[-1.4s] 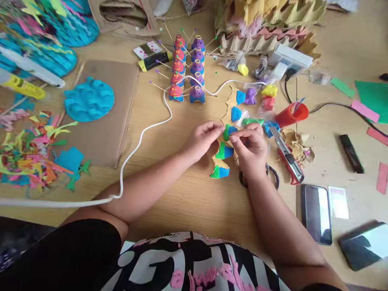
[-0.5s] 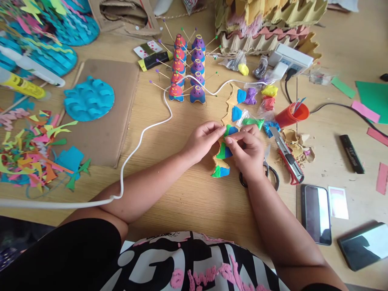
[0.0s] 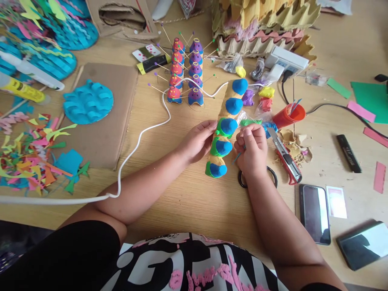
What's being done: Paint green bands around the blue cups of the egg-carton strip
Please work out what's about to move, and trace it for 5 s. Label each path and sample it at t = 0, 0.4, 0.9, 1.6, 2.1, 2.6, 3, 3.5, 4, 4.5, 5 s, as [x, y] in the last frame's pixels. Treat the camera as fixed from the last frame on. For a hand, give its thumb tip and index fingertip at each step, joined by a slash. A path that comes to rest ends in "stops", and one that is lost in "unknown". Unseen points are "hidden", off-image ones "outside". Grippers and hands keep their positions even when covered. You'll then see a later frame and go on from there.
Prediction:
egg-carton strip with blue and green cups: [226, 127] [227, 126] [233, 124] [231, 124] [231, 125] [231, 126] [231, 125] [231, 125] [232, 125] [224, 118] [223, 116]
left hand: [222, 117]/[220, 128] [221, 115]/[222, 129] [225, 124]/[230, 129] [225, 126]/[226, 128] [225, 125]/[225, 127] [227, 129]/[226, 132] [222, 123]/[222, 133] [225, 128]/[223, 134] [225, 126]/[223, 133] [215, 113]/[221, 121] [214, 112]/[220, 119]
right hand: [245, 126]/[245, 133] [232, 133]/[229, 135] [236, 131]/[234, 132] [235, 131]/[234, 134] [233, 132]/[232, 133] [238, 132]/[234, 132] [239, 131]/[234, 134] [236, 133]/[233, 134] [236, 132]/[232, 133] [242, 128]/[241, 125] unknown

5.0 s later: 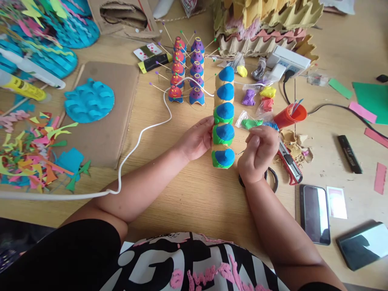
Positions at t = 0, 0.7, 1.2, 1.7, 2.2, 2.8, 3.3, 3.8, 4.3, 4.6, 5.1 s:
egg-carton strip with blue and green cups: [224, 116] [222, 113] [227, 117] [230, 122] [230, 121] [231, 126] [232, 129] stops
thin blue paintbrush: [240, 143] [239, 134] [252, 133] [254, 130] [265, 131] [255, 138] [248, 142] stops
left hand: [216, 112]/[221, 119] [213, 108]/[220, 118] [218, 113]/[223, 122] [223, 119]/[221, 126] [223, 123]/[223, 125] [227, 126]/[225, 130] [227, 127]/[224, 133] stops

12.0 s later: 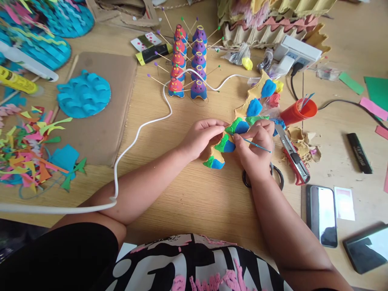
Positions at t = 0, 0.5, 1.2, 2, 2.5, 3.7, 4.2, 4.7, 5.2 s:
thin blue paintbrush: [252, 143] [253, 143] [253, 143] [256, 142] [254, 142] [258, 141] [260, 140] stops
left hand: [226, 127]/[226, 127] [226, 126]/[227, 126] [227, 127]/[227, 128] [228, 129]/[230, 129] [228, 129]/[230, 129] [229, 131]/[231, 131] stops
right hand: [234, 134]/[239, 139] [235, 134]/[240, 139] [236, 133]/[241, 138] [237, 131]/[242, 136] [236, 133]/[241, 137] [239, 132]/[243, 137] [241, 132]/[245, 137] [241, 134]/[245, 138] [243, 131]/[248, 138]

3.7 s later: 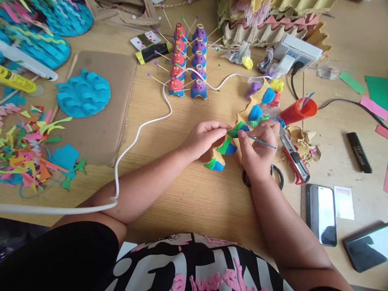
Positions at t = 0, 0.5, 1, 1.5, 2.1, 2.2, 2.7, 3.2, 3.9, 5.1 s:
egg-carton strip with blue and green cups: [240, 128] [240, 129] [242, 130] [241, 130] [240, 127] [239, 125] [234, 112] [237, 117] [237, 123] [226, 122]
thin blue paintbrush: [258, 141] [260, 140] [261, 142] [262, 139] [263, 141] [265, 139] [262, 131] [256, 140] [257, 142] [251, 136]
left hand: [229, 130]/[231, 130] [230, 131]/[232, 131] [230, 131]/[232, 132] [229, 132]/[233, 132] [229, 128]/[231, 128] [227, 125]/[229, 125] [221, 120]/[230, 112] [224, 124]/[235, 115] [226, 115]/[232, 126] [219, 105]/[234, 120]
right hand: [239, 131]/[244, 137] [241, 131]/[245, 137] [241, 133]/[245, 137] [243, 131]/[248, 137] [244, 131]/[249, 136] [250, 130]/[252, 135] [256, 123]/[251, 126] [244, 129]/[239, 129] [241, 135]/[237, 135] [241, 135]/[241, 136]

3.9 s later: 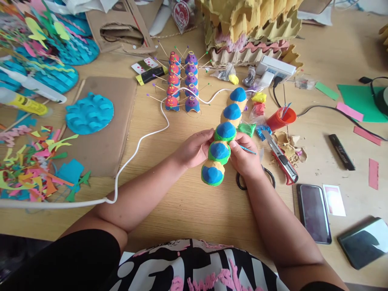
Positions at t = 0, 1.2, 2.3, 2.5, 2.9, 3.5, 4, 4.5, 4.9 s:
egg-carton strip with blue and green cups: [226, 132] [217, 132] stops
left hand: [216, 126]/[222, 135] [209, 117]/[223, 129] [208, 120]/[219, 133] stops

